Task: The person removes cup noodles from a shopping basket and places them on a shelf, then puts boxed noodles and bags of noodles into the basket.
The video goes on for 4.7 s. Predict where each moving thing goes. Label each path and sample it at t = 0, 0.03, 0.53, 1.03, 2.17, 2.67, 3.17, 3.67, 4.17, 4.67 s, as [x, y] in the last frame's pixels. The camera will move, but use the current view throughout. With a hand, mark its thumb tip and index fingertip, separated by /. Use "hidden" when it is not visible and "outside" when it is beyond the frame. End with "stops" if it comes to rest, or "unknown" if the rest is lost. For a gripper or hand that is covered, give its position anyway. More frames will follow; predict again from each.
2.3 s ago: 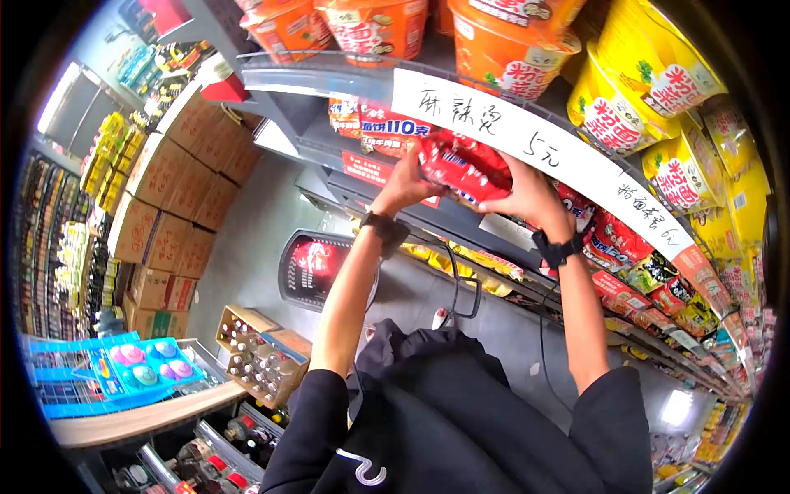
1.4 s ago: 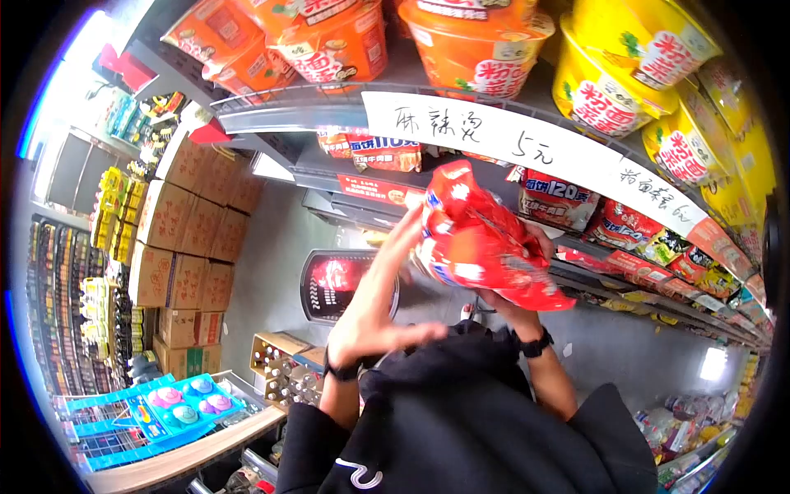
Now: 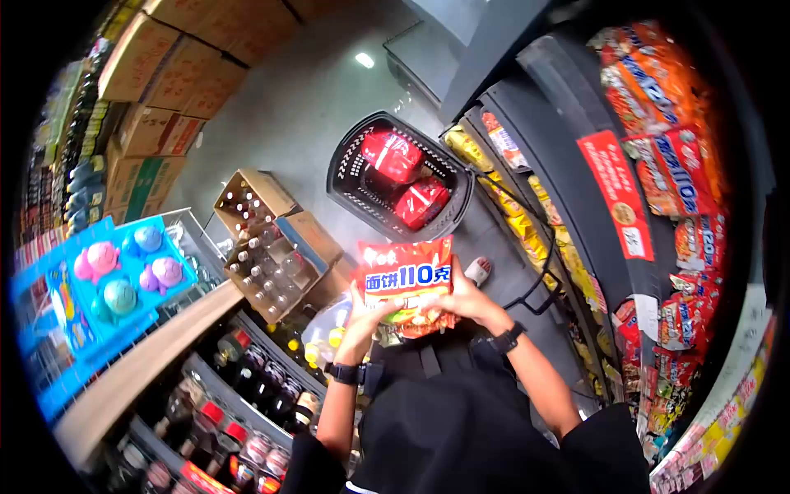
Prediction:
red instant noodle multipack: [406, 289] [401, 280] [424, 200] [417, 199] [425, 215] stops
left hand: [403, 301]/[372, 273] [396, 287]/[368, 264] [418, 204]/[395, 176] [400, 212]/[393, 186] [416, 318]/[417, 312] unknown
right hand: [424, 299]/[435, 258] [418, 278]/[427, 250] [429, 188]/[433, 185] [454, 225]/[453, 219] unknown

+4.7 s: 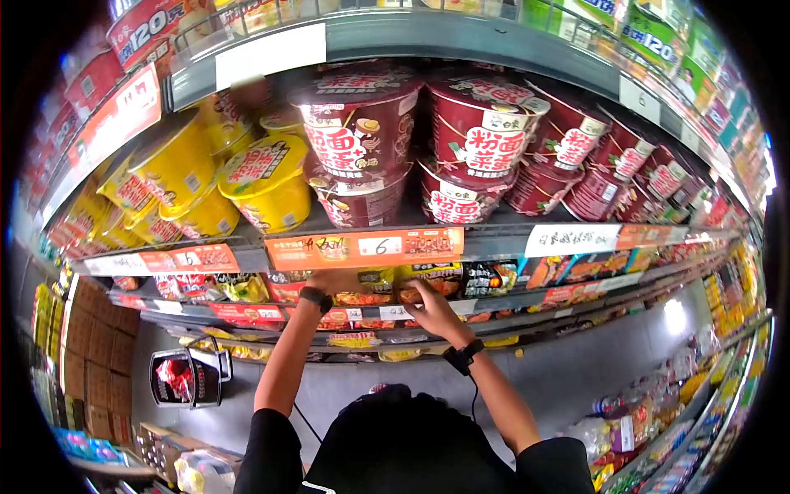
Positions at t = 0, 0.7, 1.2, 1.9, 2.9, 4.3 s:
yellow instant noodle multipack: [365, 287] [370, 287] [369, 287] [372, 292] [324, 429] [110, 394]
left hand: [371, 289]/[366, 255] [369, 299]/[367, 262] [372, 303]/[369, 265] [355, 301]/[374, 271] [340, 436]/[291, 420] [115, 402]/[114, 402]
right hand: [406, 304]/[407, 283] [409, 295]/[411, 278] [401, 300]/[407, 276] [416, 293]/[414, 276] [351, 448]/[331, 397] [118, 390]/[115, 372]

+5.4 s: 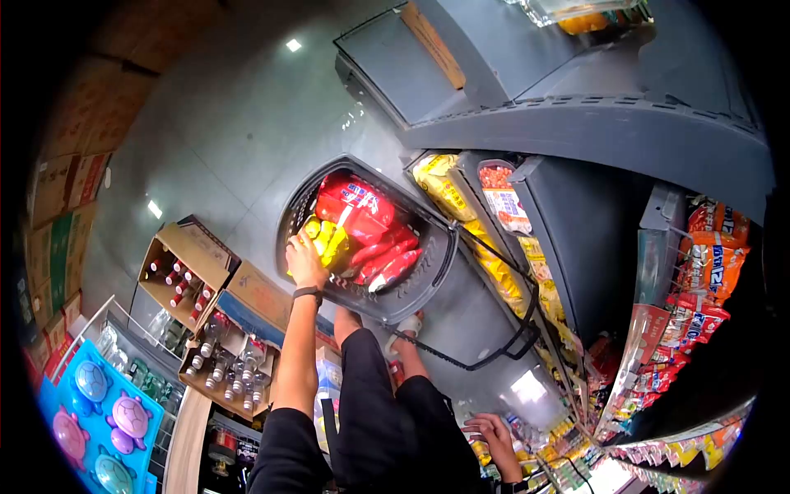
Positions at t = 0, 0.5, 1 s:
left hand: [317, 266]/[299, 232] [341, 249]/[308, 226] [319, 310]/[309, 301]
right hand: [483, 424]/[477, 417] [477, 421]/[474, 412] [521, 438]/[519, 429]

